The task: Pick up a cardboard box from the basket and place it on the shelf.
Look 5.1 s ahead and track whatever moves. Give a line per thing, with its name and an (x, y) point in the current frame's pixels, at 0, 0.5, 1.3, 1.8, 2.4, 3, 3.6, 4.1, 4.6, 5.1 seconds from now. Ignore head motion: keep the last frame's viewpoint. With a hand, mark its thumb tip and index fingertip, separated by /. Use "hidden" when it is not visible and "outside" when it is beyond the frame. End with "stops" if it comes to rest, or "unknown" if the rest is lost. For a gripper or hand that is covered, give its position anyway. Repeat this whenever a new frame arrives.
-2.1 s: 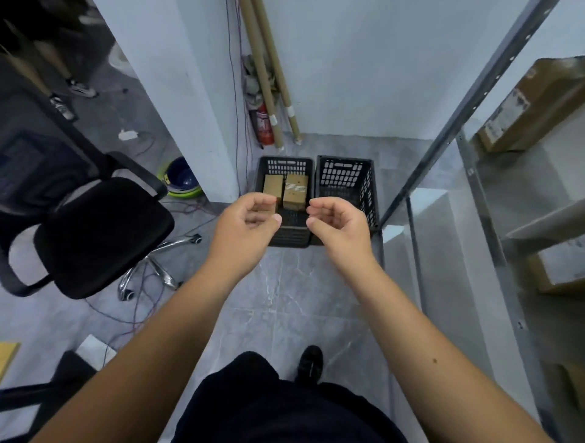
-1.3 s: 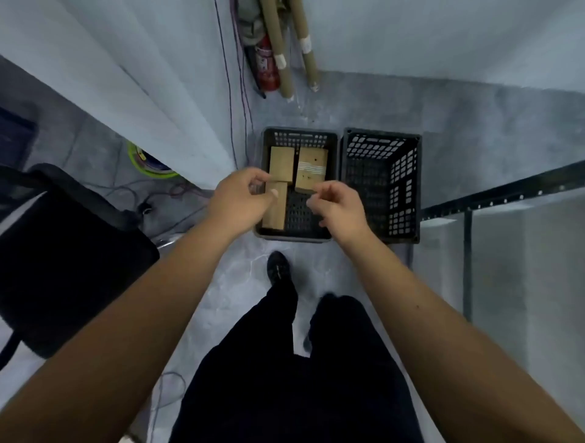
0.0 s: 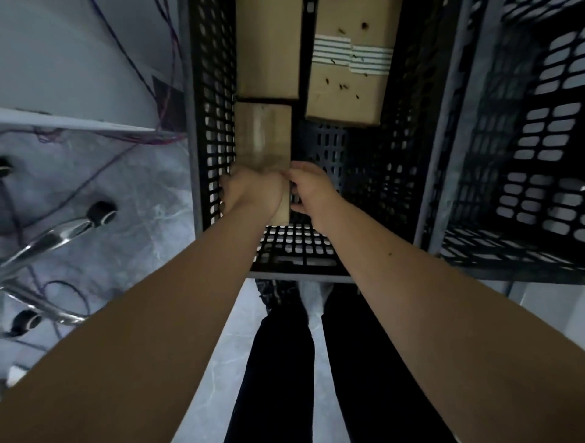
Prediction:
long cardboard box with 2-1 sticker: (263, 160) (282, 174) hidden hidden hidden hidden hidden hidden hidden hidden
left hand: (274, 167)/(245, 170) (267, 172)/(260, 179) unknown
right hand: (285, 177)/(282, 172) (302, 156)/(305, 167) unknown

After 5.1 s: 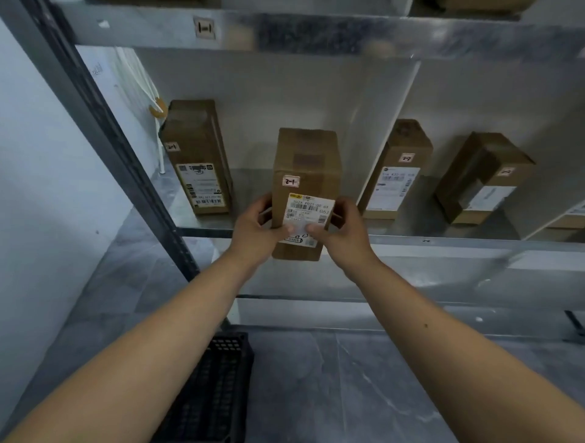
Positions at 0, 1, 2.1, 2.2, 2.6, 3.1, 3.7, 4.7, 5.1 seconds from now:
long cardboard box with 2-1 sticker: (305, 194) (305, 162) (298, 184) stops
left hand: (293, 227)/(283, 198) (297, 198)/(276, 173) outside outside outside outside outside outside outside
right hand: (307, 224)/(325, 200) (309, 195)/(326, 185) outside outside outside outside outside outside outside

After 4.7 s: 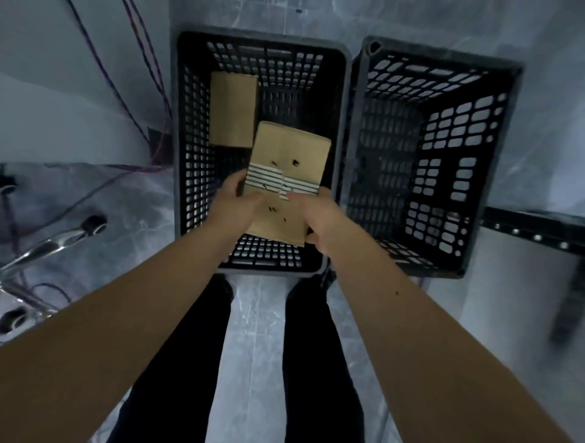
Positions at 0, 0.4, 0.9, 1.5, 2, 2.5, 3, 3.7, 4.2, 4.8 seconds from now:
cardboard box with striped tape: (285, 184) (286, 218) hidden hidden hidden hidden hidden hidden hidden hidden
left hand: (270, 192)/(253, 171) (238, 215)/(217, 189) unknown
right hand: (275, 183)/(304, 189) (347, 183)/(330, 205) unknown

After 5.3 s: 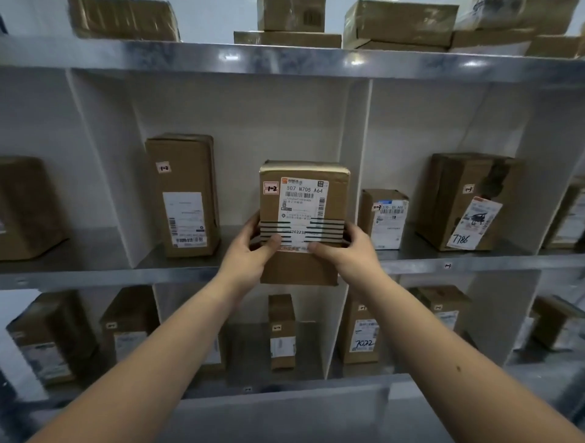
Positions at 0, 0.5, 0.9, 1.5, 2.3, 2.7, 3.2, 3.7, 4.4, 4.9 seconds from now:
cardboard box with striped tape: (302, 223) (311, 221) (305, 221) (295, 209) (293, 204) (296, 205) (296, 205) hidden hidden hidden
left hand: (282, 233)/(265, 209) (296, 233)/(276, 210) (290, 240)/(273, 216) (280, 224)/(267, 209) (285, 219)/(267, 202) (285, 261)/(263, 241) (159, 430)/(140, 407) outside outside outside
right hand: (307, 242)/(329, 218) (317, 242)/(334, 220) (311, 241)/(327, 219) (302, 226)/(310, 208) (309, 223)/(330, 206) (313, 252)/(316, 236) (160, 402)/(159, 379) outside outside outside

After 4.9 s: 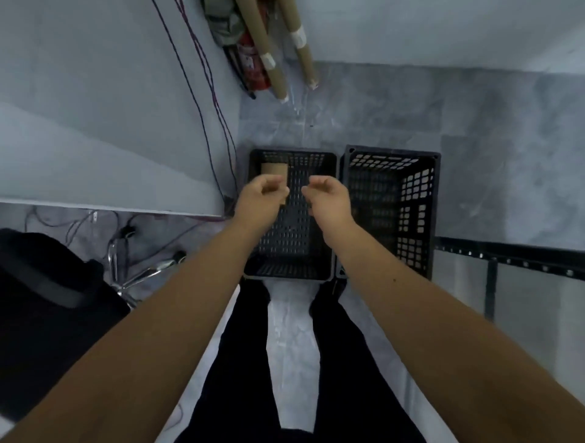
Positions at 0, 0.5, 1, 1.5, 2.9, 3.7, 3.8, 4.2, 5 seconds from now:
small cardboard box with 1-1 sticker: (274, 173) (274, 173) (273, 181) (283, 196) hidden hidden hidden hidden hidden
left hand: (284, 187)/(282, 178) (277, 199)/(270, 195) (274, 193)/(269, 191) (278, 200)/(269, 192) unknown
right hand: (304, 190)/(308, 182) (287, 192)/(294, 190) (280, 192)/(284, 189) (290, 193)/(293, 189) unknown

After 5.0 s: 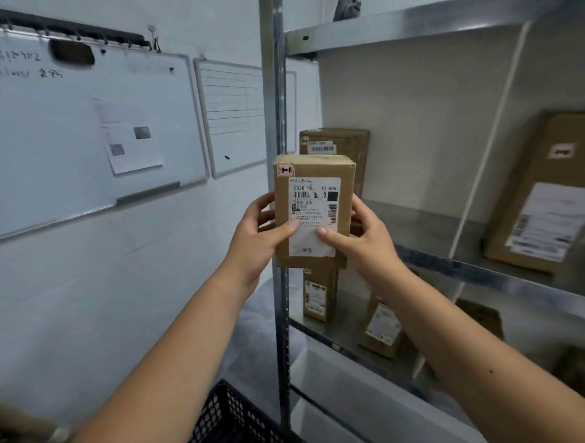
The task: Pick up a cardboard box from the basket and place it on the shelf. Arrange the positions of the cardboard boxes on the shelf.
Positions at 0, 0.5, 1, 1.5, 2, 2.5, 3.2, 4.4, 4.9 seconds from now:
small cardboard box with 1-1 sticker: (314, 212) (399, 205) (392, 201) (400, 189) (404, 187) (402, 181) (462, 231) stops
left hand: (295, 217)/(281, 192) (378, 217)/(365, 193) (374, 220)/(371, 198) (384, 205)/(388, 189) (388, 202)/(393, 184) (388, 207)/(380, 188) (474, 284)/(465, 250) unknown
right hand: (318, 228)/(336, 188) (402, 219)/(425, 203) (399, 222)/(422, 208) (409, 206)/(426, 196) (412, 205)/(431, 191) (407, 218)/(437, 201) (529, 309)/(549, 277) unknown

